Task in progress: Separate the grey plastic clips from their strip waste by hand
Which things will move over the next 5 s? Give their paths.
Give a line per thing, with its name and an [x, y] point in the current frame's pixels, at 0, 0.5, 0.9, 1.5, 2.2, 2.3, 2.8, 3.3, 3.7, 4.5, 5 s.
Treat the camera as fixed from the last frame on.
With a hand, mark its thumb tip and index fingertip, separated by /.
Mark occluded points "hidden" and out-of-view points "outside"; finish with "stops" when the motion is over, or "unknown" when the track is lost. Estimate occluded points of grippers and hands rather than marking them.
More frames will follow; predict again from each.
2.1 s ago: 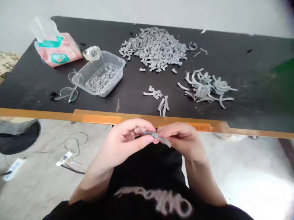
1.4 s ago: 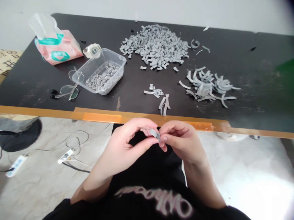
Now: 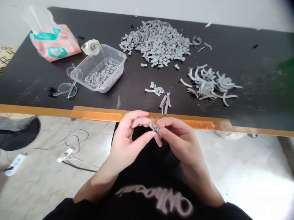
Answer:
grey strip with clip: [155, 128] [157, 129] [158, 127] [163, 126] [160, 130] [158, 128] [157, 127] [165, 85] hidden hidden hidden
left hand: [154, 131]/[148, 115] [153, 130]/[158, 126] [151, 130]/[159, 127] [154, 126]/[155, 120] [158, 131]/[160, 129] [156, 128]/[157, 126] [154, 126]/[156, 130] [145, 112]/[147, 109] [149, 114]/[152, 113] [142, 81]/[147, 78] [139, 95]/[142, 96]
right hand: [158, 130]/[158, 133] [157, 132]/[159, 127] [157, 128]/[160, 126] [166, 123]/[165, 123] [162, 130]/[166, 126] [161, 131]/[163, 126] [158, 128]/[161, 125] [166, 85]/[165, 87] [158, 84]/[157, 79] [162, 91]/[159, 88] [161, 108]/[161, 103]

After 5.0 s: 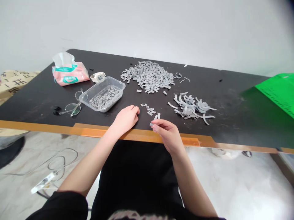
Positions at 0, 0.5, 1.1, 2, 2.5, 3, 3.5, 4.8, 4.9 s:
grey strip: hidden [147, 127] [148, 137] [147, 142] [150, 146] [145, 146] [142, 140] [145, 137] [146, 138]
left hand: [135, 115]/[138, 115] [146, 128]/[147, 127] [144, 140]/[147, 133] [147, 145]/[147, 136] [151, 151]/[151, 142] [148, 149]/[147, 136] [147, 143]/[145, 138] [144, 139]/[143, 137] [144, 140]/[143, 138]
right hand: [152, 126]/[152, 122] [149, 129]/[151, 128] [150, 136]/[151, 134] [154, 147]/[152, 145] [150, 156]/[156, 147] [149, 149]/[148, 146] [154, 141]/[150, 138] [146, 142]/[148, 142] [146, 142]/[149, 142]

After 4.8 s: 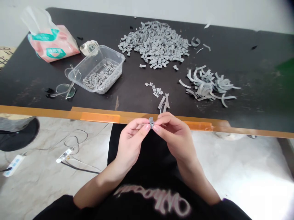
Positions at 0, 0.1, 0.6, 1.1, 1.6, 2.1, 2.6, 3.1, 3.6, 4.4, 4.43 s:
grey strip: [151, 122] [152, 123] [154, 123] [151, 125] [156, 126] [155, 129] [155, 131] [156, 124] hidden hidden hidden
left hand: [150, 125]/[148, 123] [150, 126]/[149, 124] [153, 127]/[153, 125] [150, 123]/[153, 127] [154, 125]/[155, 128] [156, 131]/[151, 133] [158, 133]/[156, 133] [154, 124]/[154, 126] [149, 118]/[152, 116] [144, 84]/[145, 84] [145, 85]/[145, 85]
right hand: [152, 128]/[155, 128] [152, 128]/[156, 129] [153, 128]/[159, 126] [151, 131]/[156, 131] [155, 129]/[160, 129] [160, 131]/[160, 131] [160, 129]/[157, 133] [158, 125]/[155, 128] [161, 72]/[159, 67] [160, 104]/[154, 106] [160, 103]/[155, 105]

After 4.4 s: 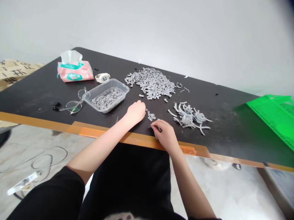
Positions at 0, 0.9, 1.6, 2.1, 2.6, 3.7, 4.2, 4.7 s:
grey strip: [151, 127] [154, 150] [154, 152] [146, 152] [151, 154] [151, 155] [147, 144] [149, 142]
small grey plastic clip: hidden [150, 142] [154, 152] [152, 152] [152, 154] [152, 157] [148, 144] [149, 144]
left hand: [142, 110]/[143, 110] [149, 142]/[148, 142] [154, 154]/[152, 152] [150, 155]/[151, 149] [152, 157]/[150, 150] [154, 162]/[147, 153] [147, 145]/[149, 143] [148, 144]/[148, 142]
right hand: [154, 126]/[150, 127] [154, 150]/[156, 146] [156, 153]/[160, 151] [156, 150]/[155, 145] [158, 159]/[155, 159] [152, 151]/[149, 152] [146, 155]/[144, 155] [150, 150]/[148, 149]

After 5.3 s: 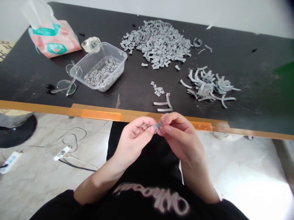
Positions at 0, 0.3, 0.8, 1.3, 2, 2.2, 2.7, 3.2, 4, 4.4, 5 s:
grey strip: [157, 126] [156, 124] [155, 125] [162, 128] [163, 130] [162, 129] [159, 128] [160, 131] [165, 131] [163, 128] [155, 131]
small grey plastic clip: [156, 126] [155, 124] [157, 126] [159, 127] [160, 131] [159, 129] [157, 128] [158, 131] [163, 132] [161, 131] [155, 131]
left hand: [157, 126]/[158, 128] [156, 124]/[159, 129] [155, 123]/[158, 130] [161, 126]/[162, 130] [165, 133]/[166, 133] [162, 131]/[164, 130] [159, 127]/[160, 131] [161, 132]/[161, 134] [165, 135]/[168, 133] [161, 133]/[166, 131] [157, 128]/[157, 132]
right hand: [162, 128]/[167, 126] [164, 128]/[167, 127] [163, 129]/[162, 125] [164, 133]/[164, 127] [166, 132]/[166, 130] [164, 131]/[164, 128] [163, 135]/[164, 129] [163, 138]/[165, 131] [165, 134]/[166, 135] [164, 129]/[162, 132] [161, 131]/[158, 131]

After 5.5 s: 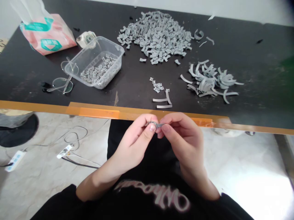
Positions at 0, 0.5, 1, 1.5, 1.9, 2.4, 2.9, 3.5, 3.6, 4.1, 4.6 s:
grey strip: [156, 125] [163, 136] [161, 132] [160, 128] [163, 128] [158, 122] [157, 120] [153, 119] [153, 119] [156, 126] [159, 125]
small grey plastic clip: [154, 124] [157, 128] [161, 132] [160, 128] [163, 128] [158, 122] [156, 120] [153, 119] [153, 119] [156, 126] [159, 125]
left hand: [158, 122]/[161, 132] [162, 136]/[170, 137] [158, 132]/[160, 118] [155, 129]/[161, 127] [159, 130]/[159, 124] [155, 125]/[163, 121] [152, 123]/[157, 122] [150, 122]/[152, 128] [150, 124]/[152, 128] [146, 130]/[156, 133] [155, 130]/[159, 136]
right hand: [161, 126]/[162, 127] [162, 130]/[163, 134] [162, 129]/[159, 130] [162, 127]/[162, 127] [164, 132]/[167, 129] [159, 125]/[162, 119] [160, 122]/[164, 118] [156, 124]/[152, 122] [157, 123]/[153, 121] [156, 127]/[155, 123] [159, 122]/[157, 122]

